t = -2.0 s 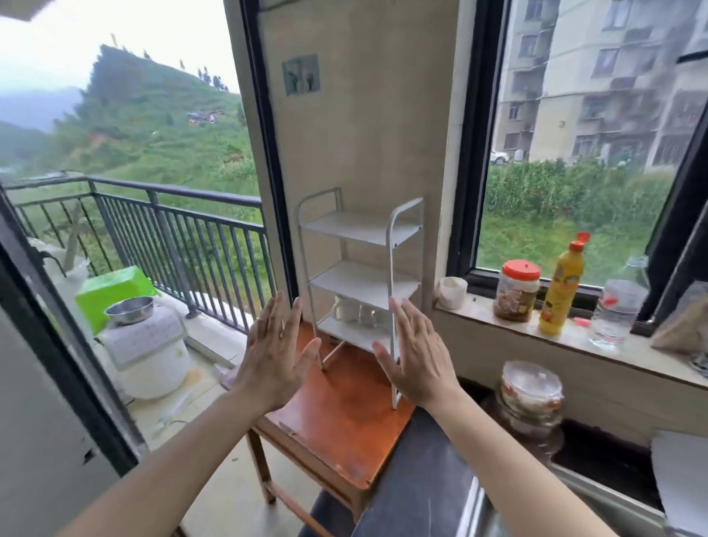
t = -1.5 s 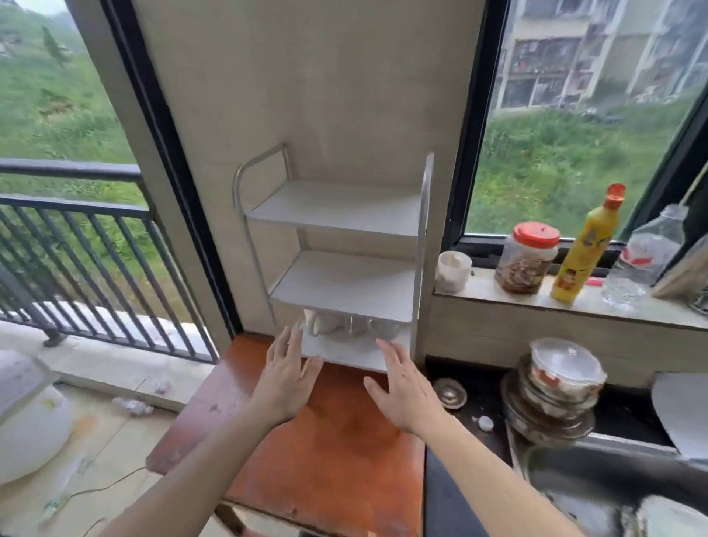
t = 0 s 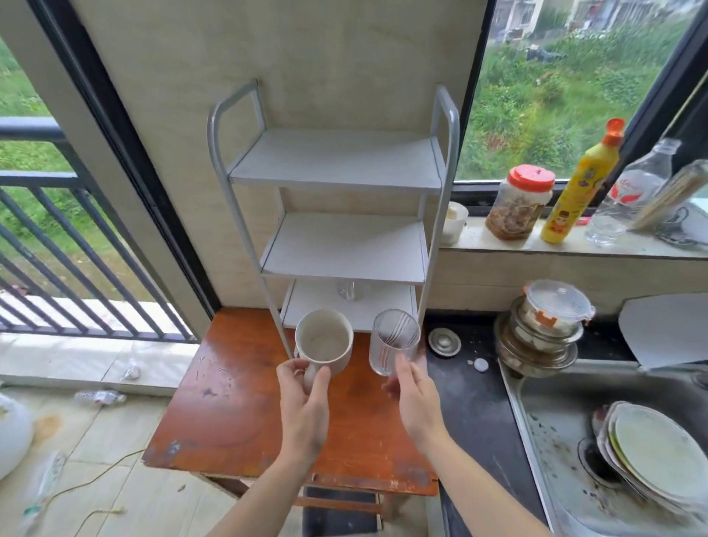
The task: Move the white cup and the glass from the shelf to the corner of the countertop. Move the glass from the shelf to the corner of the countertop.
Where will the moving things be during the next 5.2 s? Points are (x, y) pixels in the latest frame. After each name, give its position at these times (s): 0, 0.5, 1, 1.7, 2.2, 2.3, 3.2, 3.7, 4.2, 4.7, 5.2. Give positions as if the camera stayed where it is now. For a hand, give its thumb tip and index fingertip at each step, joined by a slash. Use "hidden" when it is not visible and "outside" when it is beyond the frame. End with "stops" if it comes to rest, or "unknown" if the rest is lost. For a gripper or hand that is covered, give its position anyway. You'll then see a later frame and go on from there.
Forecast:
white ceramic mug: (324, 341) (468, 372) outside hidden hidden hidden hidden hidden hidden hidden hidden
ribbed glass cup: (394, 341) (564, 417) outside hidden hidden hidden hidden hidden hidden hidden hidden
left hand: (323, 367)/(312, 362) (462, 404)/(447, 384) outside unknown
right hand: (401, 356)/(387, 386) (570, 440)/(545, 470) outside unknown

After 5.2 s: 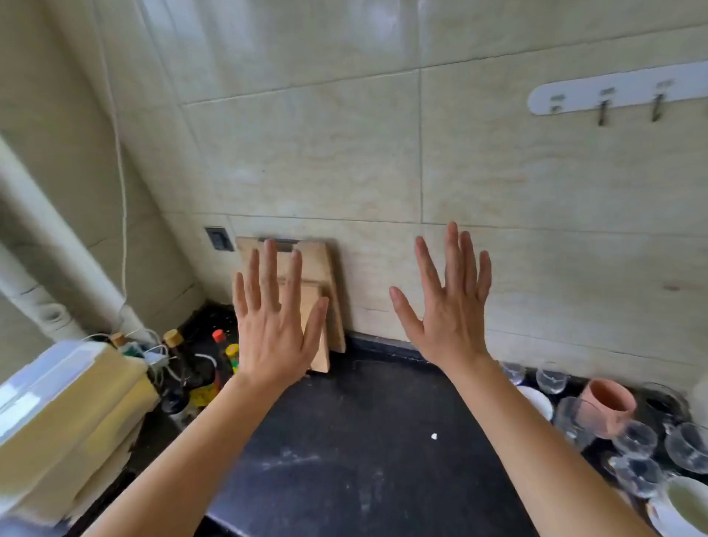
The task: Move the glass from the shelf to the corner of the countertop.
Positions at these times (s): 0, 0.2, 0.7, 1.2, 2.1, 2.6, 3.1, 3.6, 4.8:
left hand: (318, 300)/(291, 254) (147, 342)/(105, 297) outside unknown
right hand: (397, 284)/(423, 238) (239, 320)/(259, 262) outside unknown

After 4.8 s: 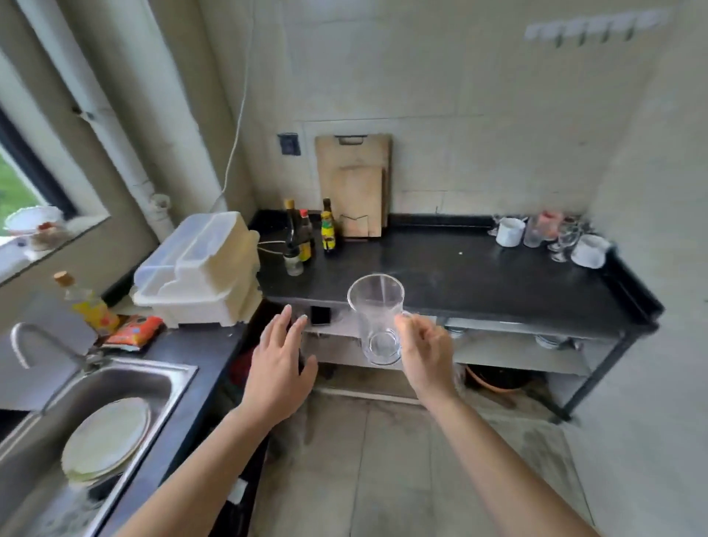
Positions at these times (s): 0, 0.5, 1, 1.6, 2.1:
tall clear glass mug: (378, 319) (517, 242) (571, 225) (563, 236) (553, 235)
left hand: (313, 356)/(302, 314) (461, 259)/(460, 233) (514, 244)/(518, 227) (522, 264)/(516, 255) (513, 274)/(509, 265)
right hand: (399, 317)/(417, 344) (533, 239)/(545, 260) (586, 225)/(589, 238) (569, 236)/(576, 242) (557, 239)/(562, 241)

